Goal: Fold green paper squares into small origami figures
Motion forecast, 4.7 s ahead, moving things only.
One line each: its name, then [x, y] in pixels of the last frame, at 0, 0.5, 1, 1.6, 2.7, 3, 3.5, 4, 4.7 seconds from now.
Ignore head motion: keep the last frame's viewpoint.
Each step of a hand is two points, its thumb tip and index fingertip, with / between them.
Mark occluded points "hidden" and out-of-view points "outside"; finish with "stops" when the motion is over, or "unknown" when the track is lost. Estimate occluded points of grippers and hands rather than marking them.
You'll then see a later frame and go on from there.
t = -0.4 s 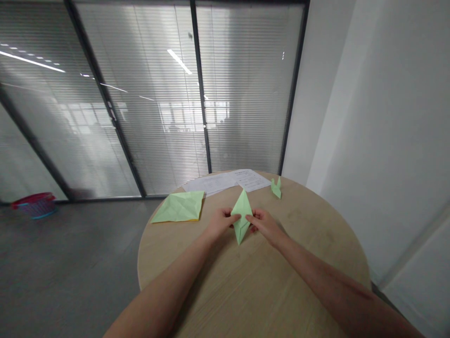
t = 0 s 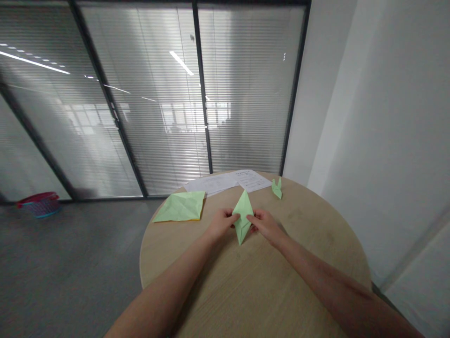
left hand: [241, 216]/[241, 221] [238, 212]/[236, 216] [235, 209]/[234, 214] [233, 210]/[232, 213] [234, 209]/[234, 209] stops
right hand: [246, 217]/[244, 219] [250, 213]/[246, 216] [251, 212]/[249, 214] [251, 213]/[250, 215] [253, 210]/[251, 213] [252, 211]/[251, 213] [252, 211]/[250, 213] [251, 212]/[249, 213] [250, 213]/[249, 216]

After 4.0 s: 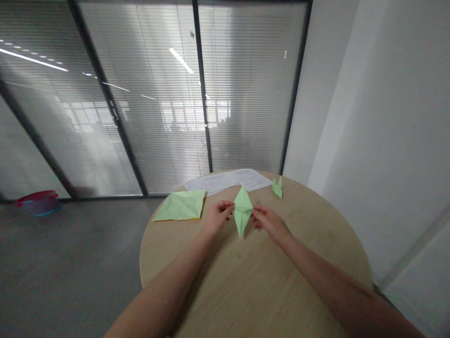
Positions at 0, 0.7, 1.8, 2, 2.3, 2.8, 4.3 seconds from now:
left hand: [235, 208]/[235, 207] [234, 207]/[234, 208] [237, 209]/[239, 207] [240, 213]/[239, 207] [238, 214]/[238, 205] [234, 219]/[242, 205] [235, 210]/[237, 201]
right hand: [252, 211]/[250, 212] [251, 212]/[250, 215] [253, 210]/[252, 215] [254, 210]/[252, 213] [253, 210]/[252, 213] [256, 208]/[254, 207] [253, 211]/[250, 202]

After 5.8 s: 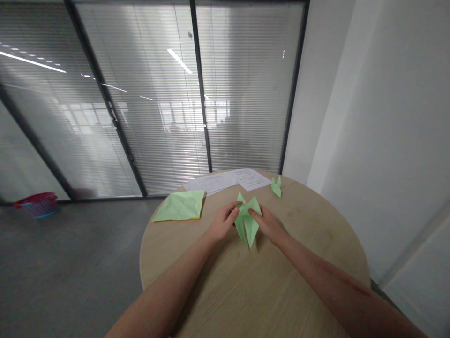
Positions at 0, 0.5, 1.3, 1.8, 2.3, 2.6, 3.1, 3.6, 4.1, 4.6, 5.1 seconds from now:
left hand: [238, 208]/[243, 205] [236, 206]/[241, 205] [240, 209]/[243, 204] [234, 207]/[236, 197] [233, 210]/[239, 207] [233, 210]/[239, 199] [237, 213]/[238, 198] [237, 214]/[242, 210] [236, 215]/[246, 211] [234, 215]/[246, 215] [238, 217]/[246, 211]

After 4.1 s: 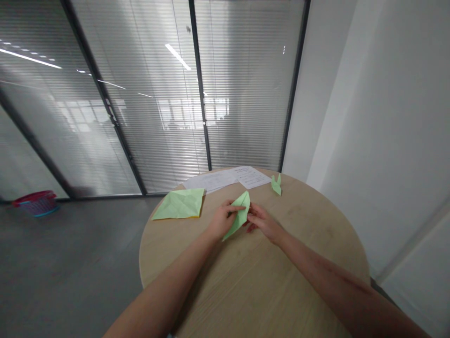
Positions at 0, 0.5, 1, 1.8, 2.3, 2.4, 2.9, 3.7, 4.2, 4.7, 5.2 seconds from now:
green diamond-shaped folded paper: [238, 215] [240, 212] [243, 214] [244, 217] [242, 216] [243, 216] [241, 218] [242, 223] [240, 223] stops
left hand: [236, 213]/[246, 210] [234, 214]/[246, 213] [238, 215]/[246, 209] [240, 219]/[246, 205] [239, 218]/[242, 200] [240, 216]/[240, 195] [239, 208]/[240, 202] [244, 218]/[245, 214] [241, 217]/[241, 216] stops
right hand: [246, 217]/[241, 208] [246, 216]/[240, 208] [248, 212]/[244, 205] [251, 208]/[247, 201] [247, 213]/[246, 202] [246, 214]/[245, 205] [245, 217]/[244, 203] [242, 219]/[241, 206] [239, 224]/[236, 223] [239, 227]/[238, 228] [239, 227]/[238, 229]

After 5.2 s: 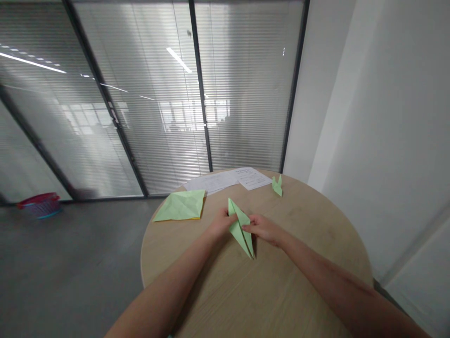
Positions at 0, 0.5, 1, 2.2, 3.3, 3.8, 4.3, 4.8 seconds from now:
green diamond-shaped folded paper: [240, 227] [240, 227] [240, 225] [244, 216] [246, 216] [247, 216] [249, 215] [246, 220]
left hand: [241, 216]/[242, 218] [240, 211]/[240, 217] [238, 206]/[237, 214] [242, 213]/[242, 212] [240, 210]/[236, 213] [240, 209]/[238, 213] [242, 214]/[243, 214] [245, 216]/[238, 209]
right hand: [240, 229]/[239, 230] [240, 229]/[240, 230] [241, 221]/[242, 229] [246, 213]/[248, 218] [246, 214]/[247, 218] [247, 215]/[247, 217] [248, 213]/[248, 216] [245, 217]/[245, 221]

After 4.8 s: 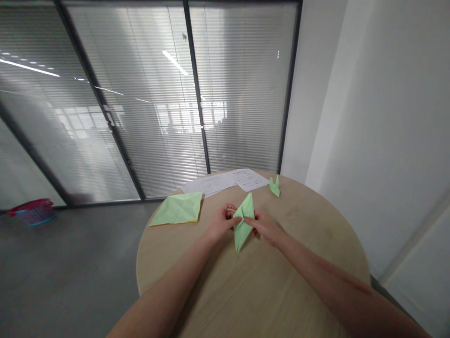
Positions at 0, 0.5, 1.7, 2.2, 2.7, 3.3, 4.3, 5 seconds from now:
green diamond-shaped folded paper: [244, 222] [242, 225] [253, 210] [245, 223] [242, 217] [236, 214] stops
left hand: [243, 218]/[236, 211] [242, 215]/[238, 220] [242, 226]/[239, 232] [242, 219]/[241, 223] [241, 216]/[239, 220] stops
right hand: [243, 218]/[243, 223] [241, 223]/[243, 226] [252, 209]/[253, 212] [243, 222]/[245, 225] [246, 214]/[246, 215] [248, 212]/[244, 209] [245, 216]/[246, 216] [245, 217]/[244, 219]

